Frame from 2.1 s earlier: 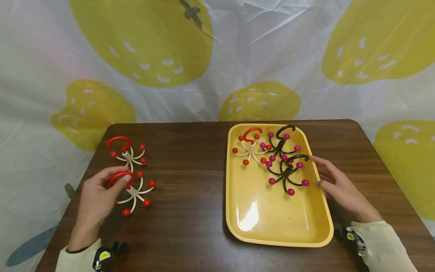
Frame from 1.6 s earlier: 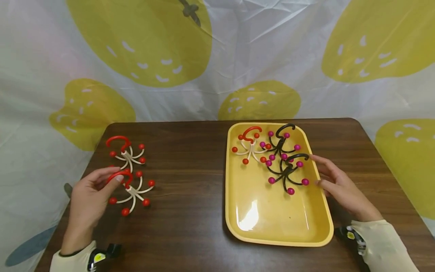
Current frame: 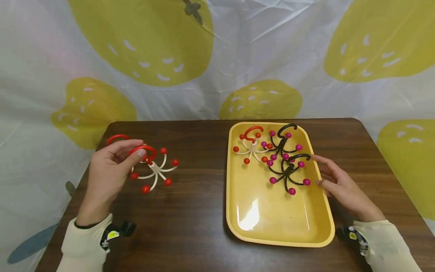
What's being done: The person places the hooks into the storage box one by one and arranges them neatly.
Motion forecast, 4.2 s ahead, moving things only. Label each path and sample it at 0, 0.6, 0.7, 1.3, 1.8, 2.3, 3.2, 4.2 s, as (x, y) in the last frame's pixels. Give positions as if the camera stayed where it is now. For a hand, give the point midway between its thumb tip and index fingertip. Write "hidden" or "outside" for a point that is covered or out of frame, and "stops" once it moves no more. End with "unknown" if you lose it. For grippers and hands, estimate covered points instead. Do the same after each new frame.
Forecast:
red and cream multi-prong hook: (153, 165) (173, 156) (176, 155) (201, 151) (217, 153) (235, 156) (250, 166) (254, 172)
left hand: (151, 145) (174, 136) (177, 134) (204, 130) (225, 133) (243, 135) (262, 146) (266, 155)

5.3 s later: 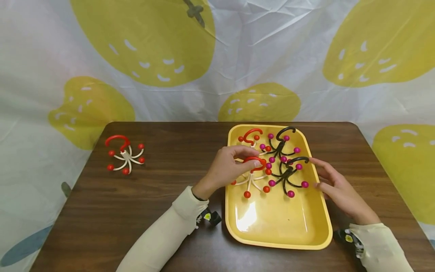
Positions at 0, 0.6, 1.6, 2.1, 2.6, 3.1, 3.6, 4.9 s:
left hand: (260, 158) (249, 152) (211, 138) (182, 132) (156, 129) (127, 128) (117, 131) (123, 137)

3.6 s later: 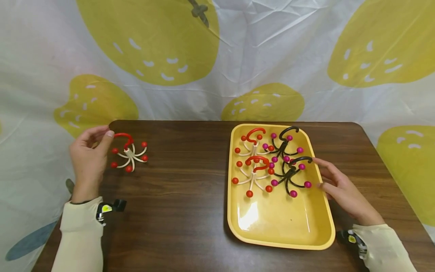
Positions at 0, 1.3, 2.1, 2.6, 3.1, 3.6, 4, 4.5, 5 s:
red and cream multi-prong hook: (129, 152) (130, 152) (131, 152) (135, 151) (139, 150) (147, 149) (153, 153) (177, 157) (201, 164)
left hand: (121, 129) (127, 136) (128, 133) (128, 132) (133, 129) (142, 125) (153, 126) (177, 131) (204, 141)

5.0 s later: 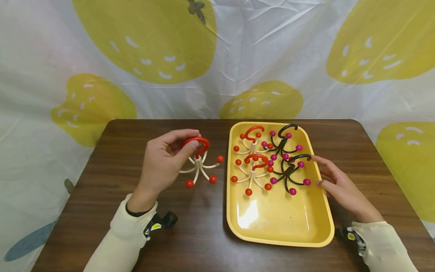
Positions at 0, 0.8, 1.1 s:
red and cream multi-prong hook: (198, 162) (246, 187) (259, 193)
left hand: (202, 139) (257, 166) (272, 173)

